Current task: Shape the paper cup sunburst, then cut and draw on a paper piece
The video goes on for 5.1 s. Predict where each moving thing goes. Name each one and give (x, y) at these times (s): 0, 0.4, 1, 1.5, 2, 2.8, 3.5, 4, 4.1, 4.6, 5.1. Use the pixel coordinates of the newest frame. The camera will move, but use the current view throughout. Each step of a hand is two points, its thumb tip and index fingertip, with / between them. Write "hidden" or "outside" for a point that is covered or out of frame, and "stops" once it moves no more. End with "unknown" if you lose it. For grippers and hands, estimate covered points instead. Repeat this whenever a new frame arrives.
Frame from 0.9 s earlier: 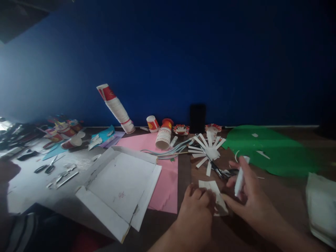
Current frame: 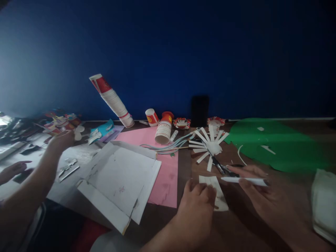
white marker pen: (245, 181) (240, 183) (237, 184) (231, 183) (231, 183) (231, 185) (231, 185) (231, 186) (231, 186) (232, 185) (234, 185)
right hand: (238, 177)/(227, 170) (228, 180)/(223, 178) (224, 179)/(220, 176) (222, 180)/(217, 179) (221, 180)/(218, 180) (220, 182)/(216, 180) (220, 182)/(218, 182) (220, 182)/(218, 184) stops

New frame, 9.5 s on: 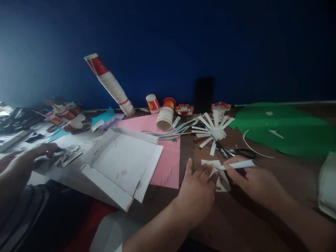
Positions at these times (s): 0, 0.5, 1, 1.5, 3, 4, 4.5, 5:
white marker pen: (238, 165) (239, 168) (237, 169) (241, 173) (244, 180) stops
right hand: (227, 164)/(226, 169) (228, 167)/(228, 173) (227, 167)/(226, 173) (230, 171)/(228, 177) (231, 178)/(229, 182) stops

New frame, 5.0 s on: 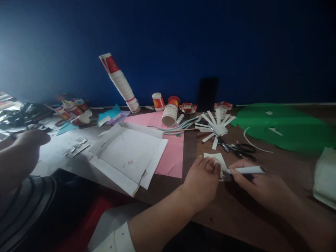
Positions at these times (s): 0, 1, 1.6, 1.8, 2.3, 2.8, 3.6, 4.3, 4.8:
white marker pen: (246, 170) (246, 170) (246, 174) (247, 174) (249, 172) (247, 171) (246, 170) (248, 173) (250, 181)
right hand: (232, 169)/(231, 174) (232, 169)/(231, 173) (231, 172)/(230, 175) (231, 171)/(230, 175) (233, 170)/(232, 175) (232, 170)/(230, 174) (230, 168)/(229, 172) (232, 171)/(230, 175) (233, 178)/(232, 180)

